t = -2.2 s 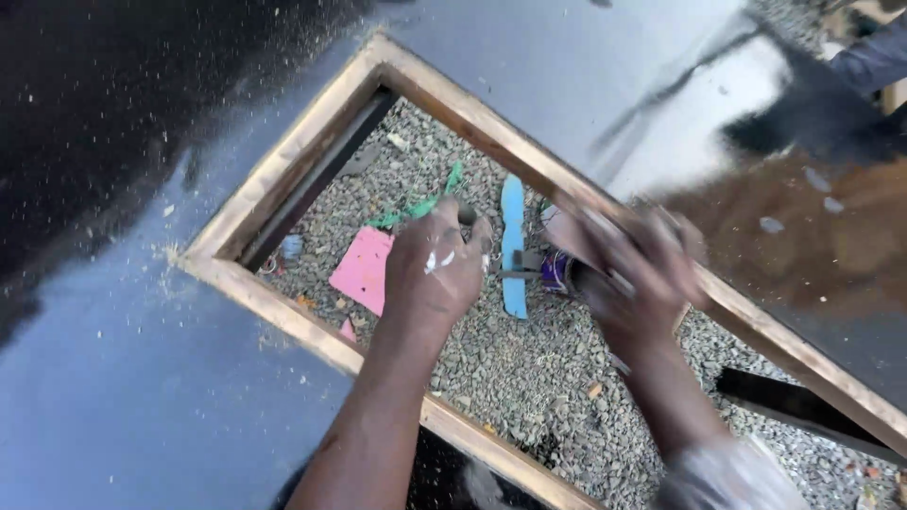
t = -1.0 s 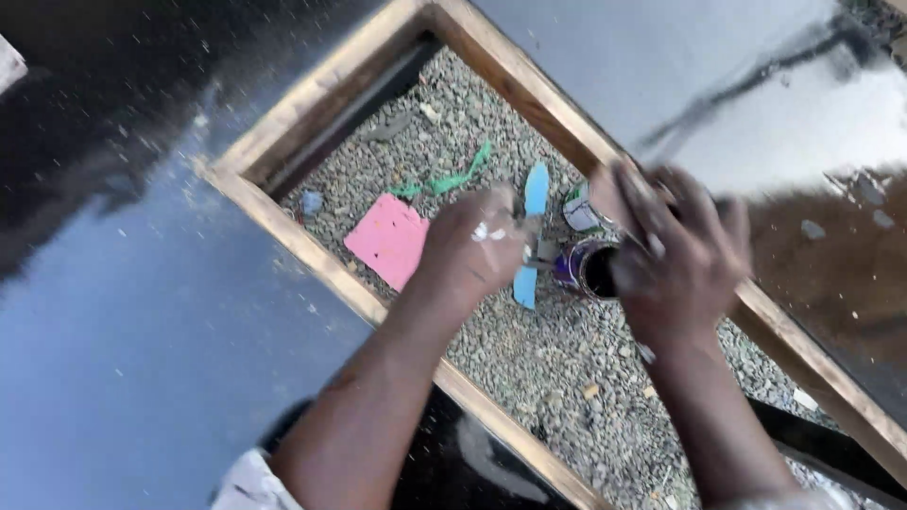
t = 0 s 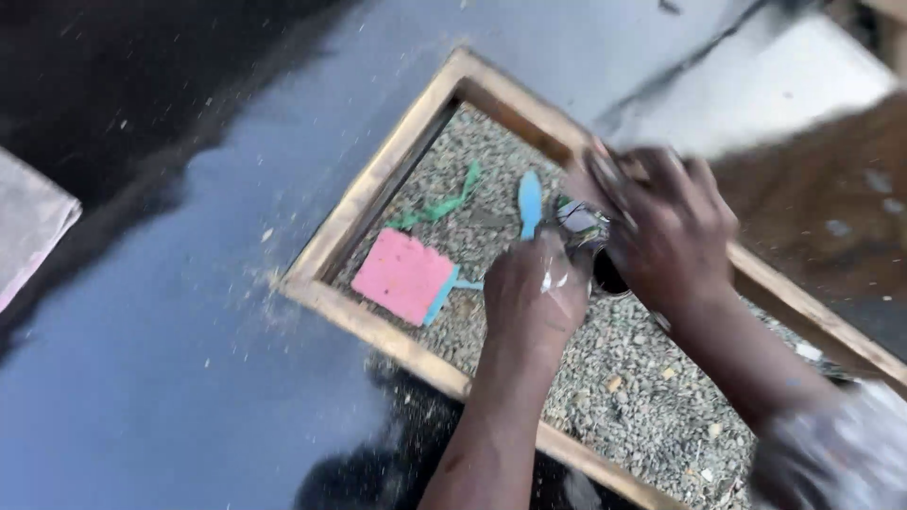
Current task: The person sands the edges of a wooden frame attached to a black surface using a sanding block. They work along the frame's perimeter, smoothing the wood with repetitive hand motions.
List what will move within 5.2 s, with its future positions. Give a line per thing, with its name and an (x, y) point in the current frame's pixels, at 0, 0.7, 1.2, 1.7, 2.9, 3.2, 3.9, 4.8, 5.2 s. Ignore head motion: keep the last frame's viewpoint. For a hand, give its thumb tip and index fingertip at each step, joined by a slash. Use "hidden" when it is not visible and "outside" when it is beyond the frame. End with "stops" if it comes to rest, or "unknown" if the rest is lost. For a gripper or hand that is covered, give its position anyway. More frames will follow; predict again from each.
brown sandpaper piece: (591, 180) (587, 176) (621, 186) (636, 196) (564, 158) (580, 172) (598, 154) (633, 172) (615, 160)
left hand: (587, 250)/(574, 252) (595, 248)/(578, 258) (598, 250)/(583, 263) (612, 249)/(580, 260) (502, 135)/(505, 142) (538, 96)/(521, 132) (581, 124)/(570, 158) (607, 140)/(608, 175) (595, 138)/(604, 167)
right hand: (616, 180)/(587, 134) (624, 193)/(601, 145) (632, 194)/(620, 158) (673, 208)/(638, 159) (597, 167)/(567, 114) (638, 193)/(600, 140) (625, 194)/(599, 155) (649, 209)/(621, 159) (631, 200)/(615, 167)

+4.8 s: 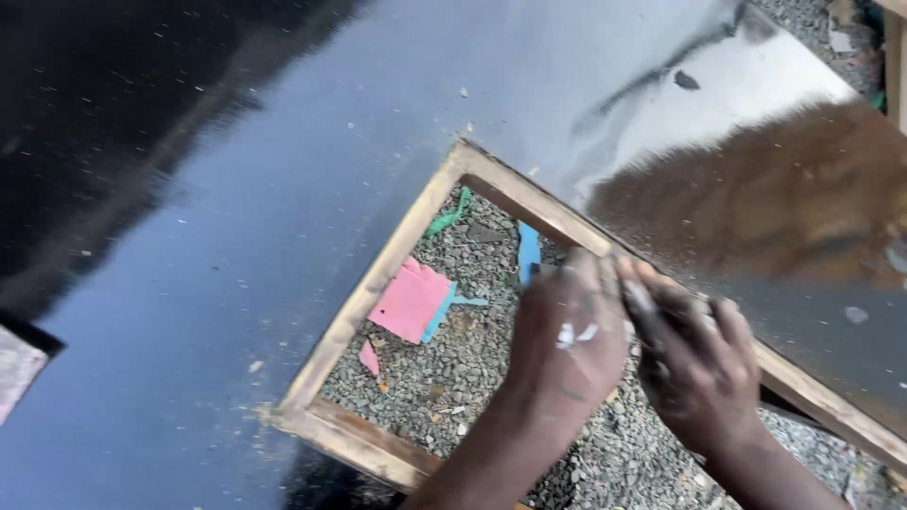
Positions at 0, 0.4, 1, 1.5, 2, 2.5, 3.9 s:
brown sandpaper piece: (628, 283) (609, 266) hidden hidden hidden hidden hidden
left hand: (601, 248)/(602, 278) (589, 245)/(597, 264) (589, 349)/(605, 353) (597, 342)/(609, 353) (600, 345)/(611, 353) (597, 353)/(611, 365) (602, 357)/(611, 371)
right hand: (645, 328)/(616, 268) (626, 315)/(609, 274) (635, 271)/(612, 248) (625, 267)/(586, 220) (694, 244)/(595, 226) (661, 249)/(597, 239) (648, 242)/(590, 211)

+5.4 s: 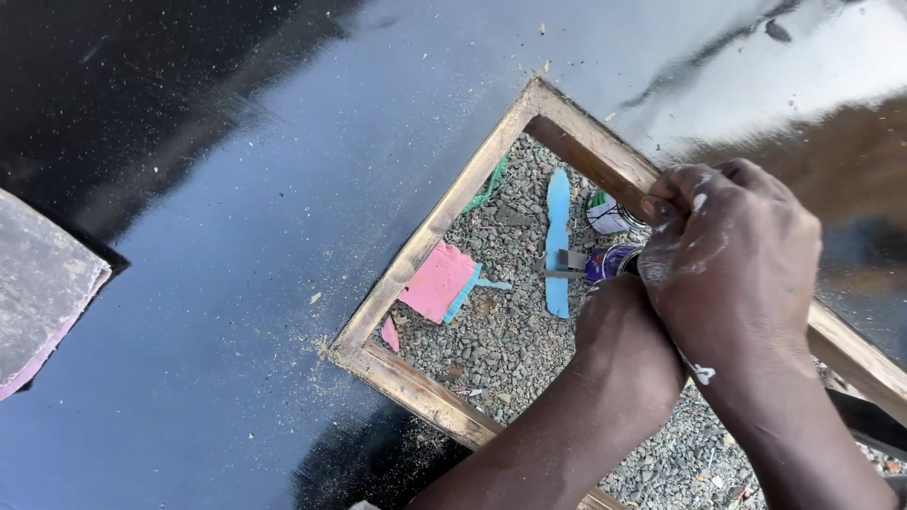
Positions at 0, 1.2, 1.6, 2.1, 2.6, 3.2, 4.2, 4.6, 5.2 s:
brown sandpaper piece: hidden hidden (659, 248) hidden hidden (640, 237) (692, 272) (608, 218) (634, 209)
left hand: (661, 319)/(689, 332) (670, 317)/(679, 329) (652, 203)/(625, 196) (565, 108)/(563, 155) (519, 71)/(521, 126) (507, 63)/(511, 134) (506, 76)/(514, 106) (470, 55)/(494, 96) (453, 31)/(477, 107)
right hand: (682, 217)/(660, 184) (693, 197)/(685, 189) (648, 305)/(669, 229) (610, 221)/(569, 159) (587, 183)/(538, 123) (689, 253)/(639, 214) (731, 282)/(677, 231) (660, 238)/(601, 192) (670, 246)/(631, 198)

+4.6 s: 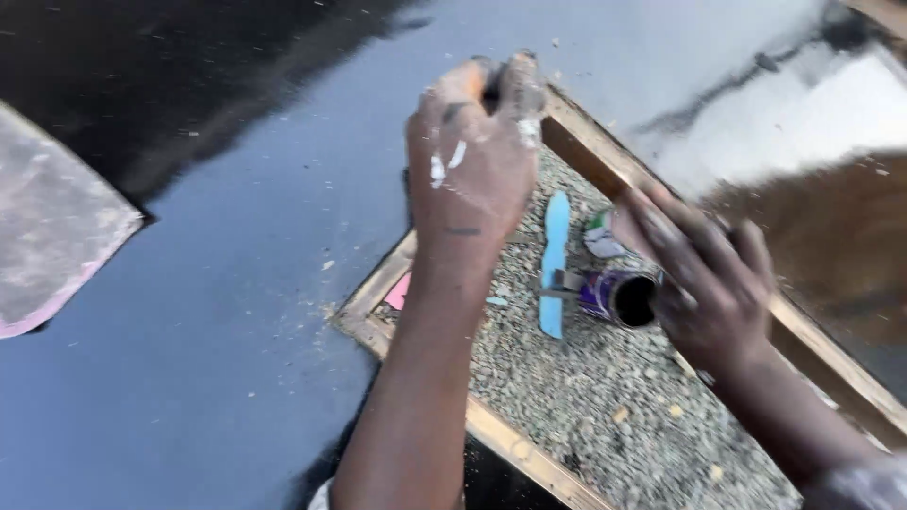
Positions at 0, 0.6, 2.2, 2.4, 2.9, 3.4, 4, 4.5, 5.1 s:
brown sandpaper piece: (633, 227) (659, 220) hidden (700, 265) (730, 278) (792, 315) (592, 238) (595, 165) (644, 183)
left hand: (525, 64)/(540, 103) (520, 38)/(528, 109) (591, 102)/(564, 80) (599, 132)/(592, 150) (600, 98)/(591, 126) (568, 136)/(605, 93) (570, 223)/(586, 188) (645, 183)/(600, 194) (691, 181)/(605, 188)
right hand: (681, 249)/(629, 201) (692, 256)/(655, 210) (647, 212)/(619, 166) (735, 318)/(693, 238) (772, 309)/(713, 248) (794, 306)/(766, 261) (777, 236)/(749, 188) (796, 189)/(750, 161) (818, 157)/(751, 123)

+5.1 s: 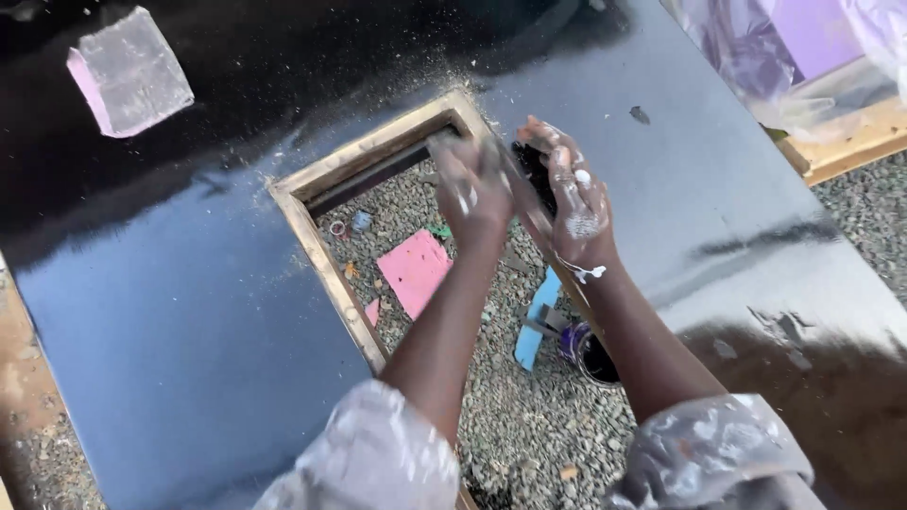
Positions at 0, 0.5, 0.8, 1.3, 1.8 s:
brown sandpaper piece: (489, 159) (503, 172) (501, 180) (512, 190) (495, 174)
left hand: (510, 159)/(472, 161) (489, 142)/(466, 153) (483, 153)/(458, 156) (487, 153)/(471, 156) (463, 146)/(462, 155)
right hand: (549, 139)/(527, 115) (561, 138)/(527, 109) (534, 165)/(530, 125) (573, 132)/(538, 117) (557, 145)/(531, 134)

